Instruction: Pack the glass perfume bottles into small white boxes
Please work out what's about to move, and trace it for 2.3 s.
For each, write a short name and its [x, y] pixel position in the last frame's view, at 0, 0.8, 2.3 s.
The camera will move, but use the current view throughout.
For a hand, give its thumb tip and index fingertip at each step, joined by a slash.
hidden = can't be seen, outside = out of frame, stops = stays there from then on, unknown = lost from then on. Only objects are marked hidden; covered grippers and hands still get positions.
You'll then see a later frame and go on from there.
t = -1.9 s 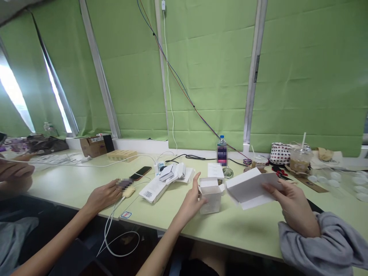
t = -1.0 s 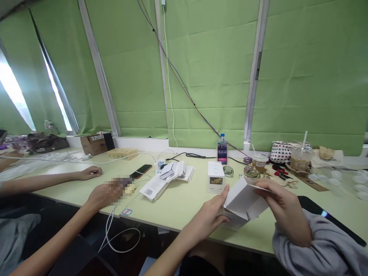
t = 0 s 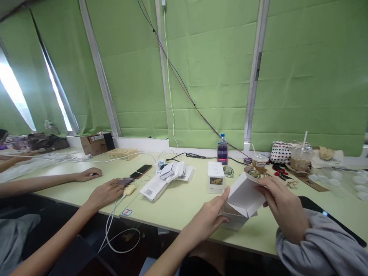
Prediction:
small white perfume box: [235, 217] [234, 219] [227, 198]
white folded cardboard insert: [246, 196] [239, 200] [227, 191]
left hand: [227, 221]/[228, 187] [230, 221]/[226, 185] [219, 203]/[219, 182]
right hand: [262, 186]/[256, 186] [255, 192]/[248, 190] [232, 194]/[236, 202]

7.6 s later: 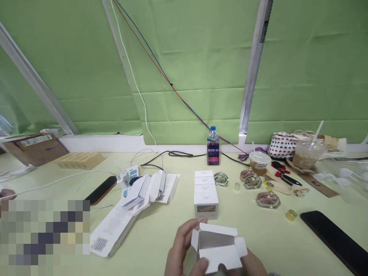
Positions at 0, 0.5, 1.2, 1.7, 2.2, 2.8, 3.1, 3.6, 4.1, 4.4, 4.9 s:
small white perfume box: [207, 253] [217, 245] [212, 241] [206, 235] [202, 233] [207, 232] stops
green-tinted glass perfume bottle: [221, 179] [221, 179] [221, 179] [221, 179] [227, 210] [240, 241] [240, 241] [240, 241] [250, 258] [256, 274] outside
small silver spray nozzle: hidden hidden hidden hidden hidden hidden hidden [265, 242] [273, 243] [278, 244] [268, 252]

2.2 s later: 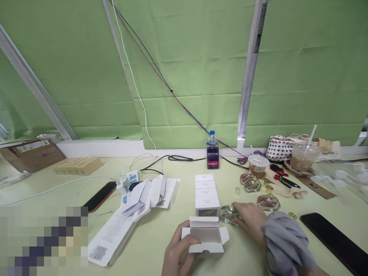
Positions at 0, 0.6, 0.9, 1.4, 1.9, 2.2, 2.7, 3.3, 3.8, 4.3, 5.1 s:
green-tinted glass perfume bottle: [229, 214] [243, 245] [243, 245] [243, 245] [254, 262] outside outside outside outside stops
small silver spray nozzle: hidden hidden hidden [268, 246] [275, 247] [281, 248] [271, 257] [277, 268] outside stops
left hand: [200, 243]/[202, 250] [203, 252]/[193, 225] outside [246, 260]/[237, 223] [247, 267]/[246, 239] outside/[254, 259] outside/[259, 262] outside/[271, 263] outside/[273, 265] stops
right hand: [236, 214]/[232, 214] [240, 192]/[235, 185] unknown

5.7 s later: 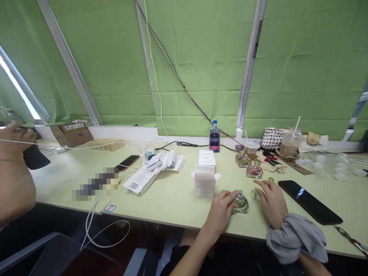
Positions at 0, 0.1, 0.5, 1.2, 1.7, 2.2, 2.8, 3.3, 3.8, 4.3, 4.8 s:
clear perfume bottle cap: [257, 199] [256, 197] [251, 189] [242, 196] stops
right hand: [256, 188]/[253, 182] [253, 190]/[251, 185] [254, 190]/[253, 182] [247, 195]/[242, 191] [244, 196]/[239, 192] stops

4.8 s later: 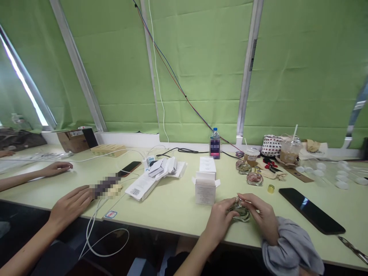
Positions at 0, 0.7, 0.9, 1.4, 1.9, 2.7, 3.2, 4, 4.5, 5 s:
small white perfume box: [205, 191] [205, 191] [208, 193] [218, 201] [217, 200] [217, 197] [217, 194] stops
green-tinted glass perfume bottle: [241, 212] [236, 212] [235, 198] [223, 195] [218, 200] [216, 195] [215, 192] hidden hidden hidden
clear perfume bottle cap: [239, 202] [242, 197] [243, 196] [239, 190] hidden hidden hidden hidden hidden hidden
left hand: [238, 213]/[242, 199] [203, 196]/[189, 182] [205, 194]/[200, 180] [211, 206]/[214, 191] [209, 207]/[213, 188] [209, 203]/[211, 183] [209, 201]/[210, 181] [211, 200]/[211, 191] [210, 197]/[213, 189] [209, 197]/[212, 185]
right hand: [244, 203]/[237, 198] [241, 211]/[230, 198] [239, 198]/[234, 187] [233, 194]/[231, 188] [227, 204]/[220, 201] [225, 196]/[222, 195] [224, 190]/[218, 194] [225, 185]/[223, 186] [228, 182]/[229, 177] [225, 184]/[224, 188]

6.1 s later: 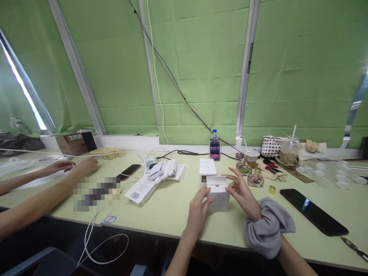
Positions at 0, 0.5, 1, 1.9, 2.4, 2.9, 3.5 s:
small white perfume box: [217, 196] [217, 199] [217, 199] [217, 199] [217, 199] [226, 203] [228, 203]
left hand: [210, 199]/[212, 190] [209, 197]/[210, 186] [209, 198]/[208, 186] [208, 200]/[212, 188] [208, 200]/[213, 191] [225, 215]/[219, 195] [218, 203]/[223, 188]
right hand: [227, 185]/[227, 173] [224, 191]/[219, 188] [224, 187]/[219, 189] [225, 191]/[218, 191] [226, 194]/[218, 192] [226, 199]/[221, 190] [231, 197]/[219, 188]

